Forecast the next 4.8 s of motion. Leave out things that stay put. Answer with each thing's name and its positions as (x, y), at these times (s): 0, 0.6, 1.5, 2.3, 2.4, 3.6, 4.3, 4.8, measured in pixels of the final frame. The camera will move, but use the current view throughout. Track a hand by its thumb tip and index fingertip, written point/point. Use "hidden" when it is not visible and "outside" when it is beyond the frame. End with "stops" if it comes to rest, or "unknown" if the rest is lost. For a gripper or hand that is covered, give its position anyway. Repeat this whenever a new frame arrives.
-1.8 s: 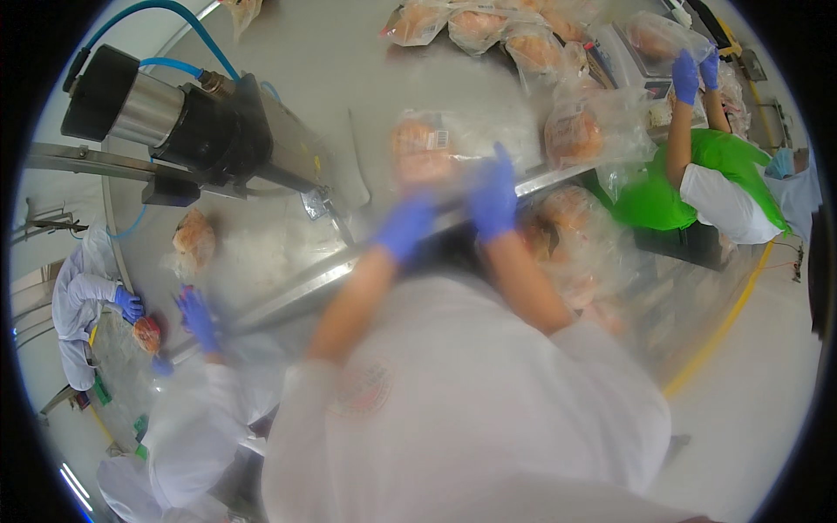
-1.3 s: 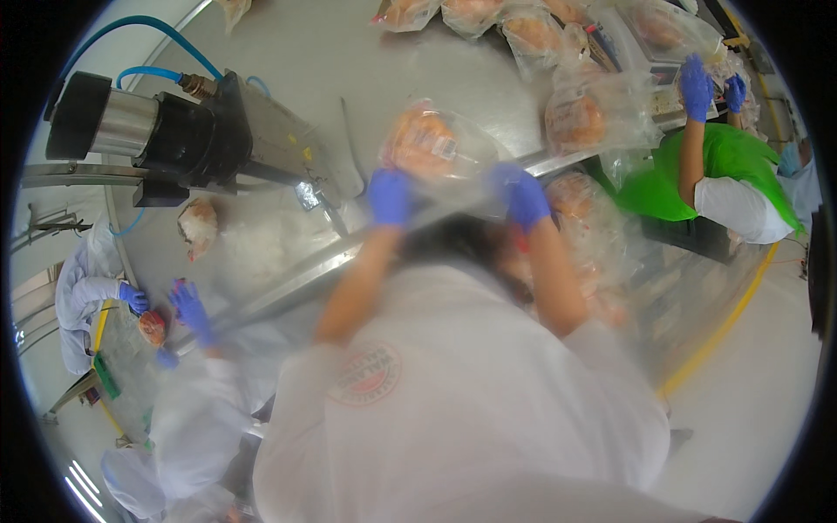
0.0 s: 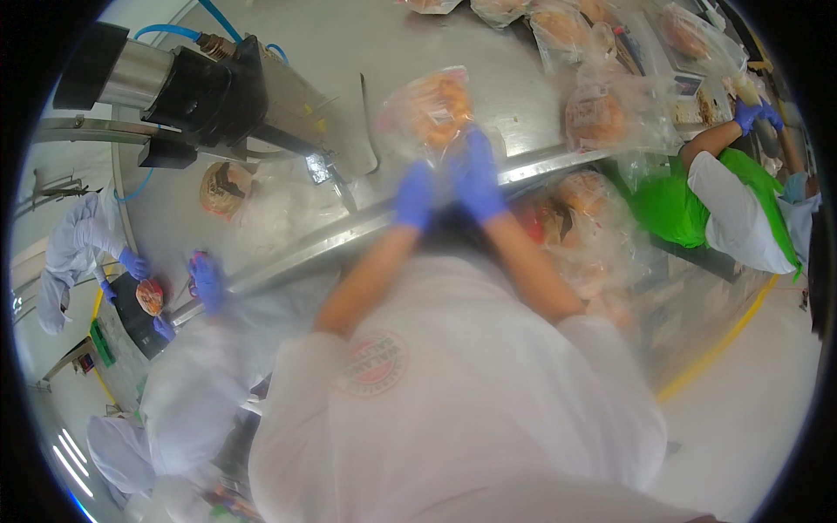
bagged ham with red and gold label: (434, 111) (415, 109) (427, 125) (467, 113) (469, 125) (471, 134) (451, 141) (448, 116)
left hand: (431, 168)/(429, 177) (447, 147)/(441, 157) (453, 73)/(453, 78) (464, 108)/(459, 82) (465, 103)/(458, 83) (462, 111)/(462, 103) (444, 121)/(443, 121) (408, 98)/(422, 95)
right hand: (456, 154)/(470, 126) (444, 163)/(441, 141) (482, 161)/(488, 163) (484, 114)/(487, 83) (472, 105)/(482, 79) (483, 111)/(479, 102) (456, 114)/(453, 105) (450, 143)/(467, 87)

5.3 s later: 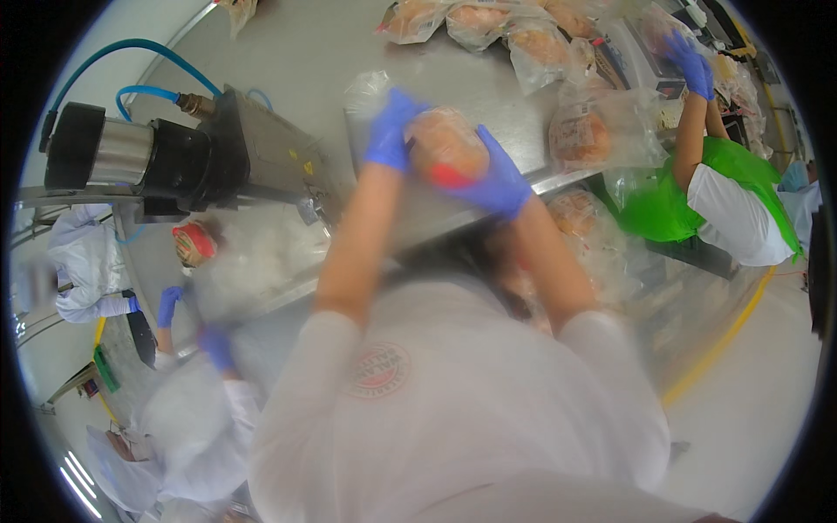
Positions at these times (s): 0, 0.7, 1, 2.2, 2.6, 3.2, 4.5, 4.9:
bagged ham with red and gold label: (447, 148) (477, 131) (474, 147) (337, 209) (340, 194) (321, 205) (198, 257) (198, 257)
bagged ham with red and gold label: (581, 139) (581, 139) (581, 139) (581, 139) (581, 139) (581, 139) (481, 146) (451, 167)
left hand: (390, 97)/(411, 99) (394, 83)/(406, 98) (392, 91)/(410, 102) (319, 206)/(321, 201) (321, 187)/(314, 187) (317, 196)/(325, 201) (346, 223)/(362, 217) (456, 222)/(447, 219)
right hand: (482, 137)/(452, 128) (487, 174)/(498, 120) (512, 141)/(482, 126) (370, 172)/(376, 145) (369, 157)/(371, 136) (374, 148)/(358, 143) (572, 135)/(565, 134) (557, 183)/(547, 166)

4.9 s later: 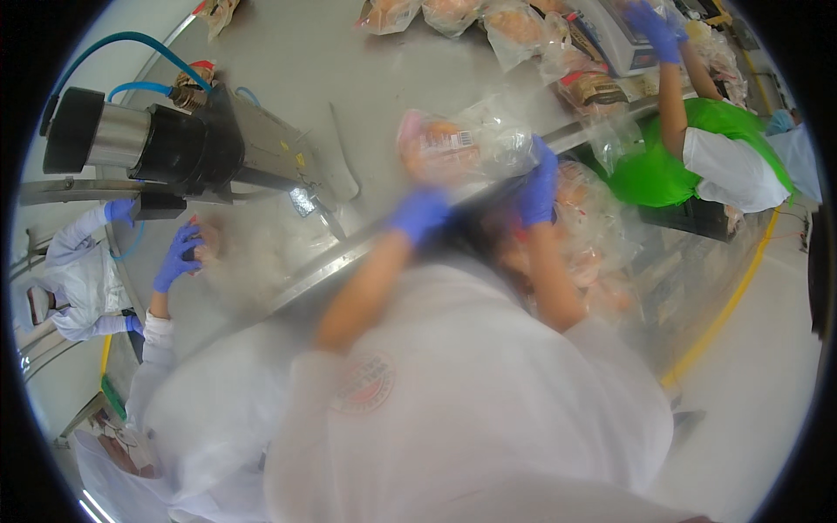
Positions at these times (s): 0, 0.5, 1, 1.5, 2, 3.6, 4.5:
bagged ham with red and gold label: (438, 148) (443, 153) (456, 149) (450, 138) (422, 154) (434, 168) (431, 148)
left hand: (449, 202)/(439, 201) (436, 105)/(412, 85) (406, 111)/(417, 115) (411, 133)/(417, 119) (412, 151)/(394, 113) (408, 150)/(421, 145) (386, 123)/(413, 121)
right hand: (545, 152)/(533, 138) (468, 121)/(466, 121) (515, 147)/(522, 138) (475, 126)/(478, 90) (434, 130)/(430, 120) (447, 139)/(436, 140) (438, 160)/(442, 122)

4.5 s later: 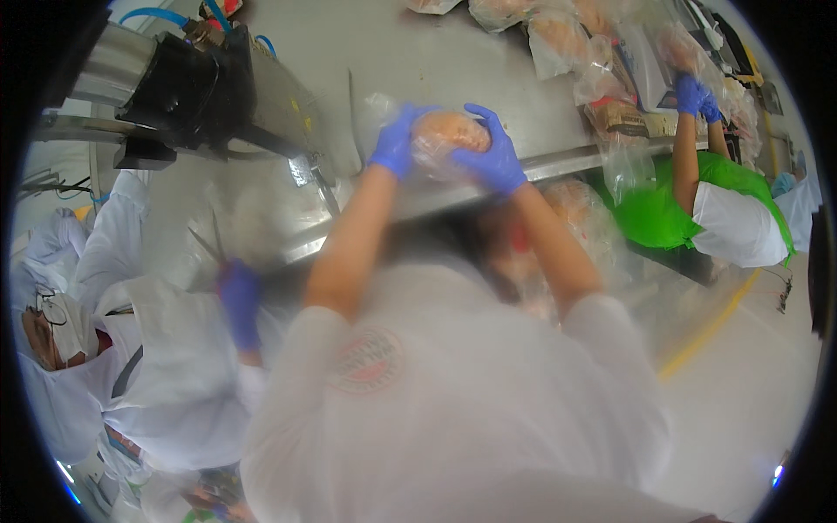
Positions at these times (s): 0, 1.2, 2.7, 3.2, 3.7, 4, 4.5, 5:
bagged ham with red and gold label: (449, 140) (482, 105) (349, 129) (350, 132) (365, 153) (292, 166) (191, 203) (152, 180)
bagged ham with red and gold label: (680, 50) (680, 50) (680, 50) (680, 50) (680, 50) (680, 50) (577, 110) (510, 119)
left hand: (408, 105)/(436, 109) (408, 78)/(420, 73) (311, 147)/(313, 148) (311, 147)/(310, 150) (339, 182)/(342, 186) (215, 205)/(217, 228) (189, 228)/(184, 211) (487, 122)/(461, 87)
right hand: (456, 153)/(467, 116) (493, 117)/(502, 80) (377, 133)/(388, 96) (376, 139)/(386, 109) (401, 137)/(382, 119) (498, 113)/(507, 105) (612, 125)/(611, 117) (557, 117)/(554, 108)

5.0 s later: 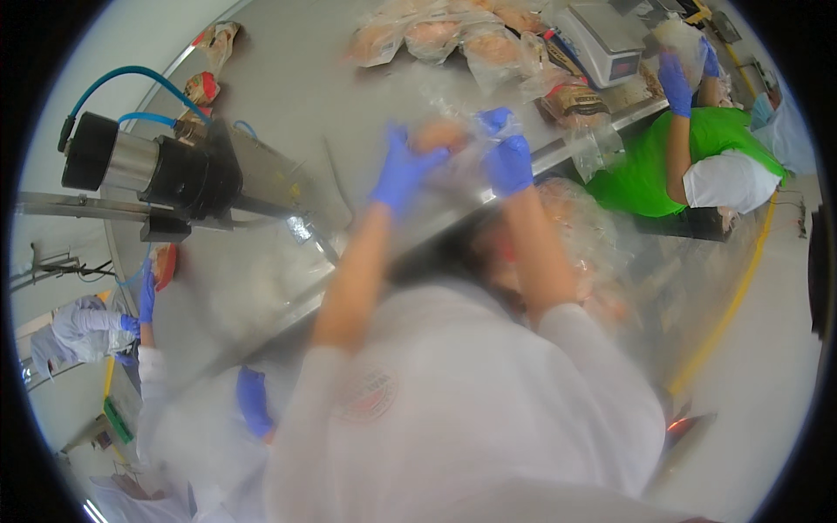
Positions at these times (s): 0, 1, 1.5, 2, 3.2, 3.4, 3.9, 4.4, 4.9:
bagged ham with red and gold label: (442, 146) (419, 172) (405, 174) (425, 180) (394, 164) (403, 161) (413, 150) (417, 140) (412, 166)
left hand: (441, 151)/(412, 124) (414, 180)/(408, 156) (405, 164)/(396, 140) (417, 172)/(414, 158) (363, 148)/(380, 145) (358, 132)/(383, 133) (352, 131)/(358, 137) (348, 127)/(360, 134) (366, 163)/(359, 144)
right hand: (501, 125)/(496, 117) (392, 159)/(385, 148) (408, 170)/(403, 146) (398, 191)/(381, 172) (410, 150)/(412, 127) (412, 173)/(420, 133) (432, 161)/(434, 119) (439, 170)/(456, 98) (447, 179)/(442, 118)

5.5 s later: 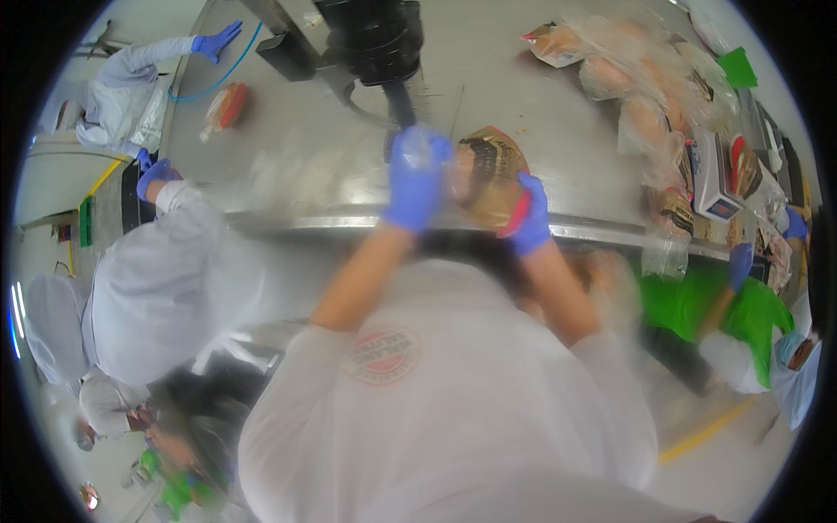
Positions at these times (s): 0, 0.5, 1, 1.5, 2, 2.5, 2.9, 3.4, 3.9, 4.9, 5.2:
bagged ham with red and gold label: (487, 177) (461, 150) (459, 162) (462, 176) (283, 188) (270, 117) (263, 120) stops
bagged ham with red and gold label: (674, 213) (674, 213) (674, 213) (674, 213) (674, 213) (657, 220) (602, 203) (520, 186) (528, 181) (532, 170) (520, 177)
left hand: (441, 142)/(443, 154) (398, 136)/(398, 137) (404, 141)/(395, 140) (421, 176)/(422, 171) (229, 170)/(231, 156) (282, 143)/(283, 130) (545, 209)/(542, 162) (534, 185)/(530, 153) (542, 164)/(544, 147) (523, 155)/(526, 147) (515, 170)/(507, 163)
right hand: (520, 179)/(497, 164) (488, 139)/(475, 129) (486, 158)/(475, 146) (500, 153)/(477, 143) (641, 245)/(644, 260) (676, 222)/(681, 229) (556, 167)/(566, 169) (536, 158)/(538, 141) (521, 177)/(541, 152) (550, 160)/(545, 149) (524, 173)/(528, 155)

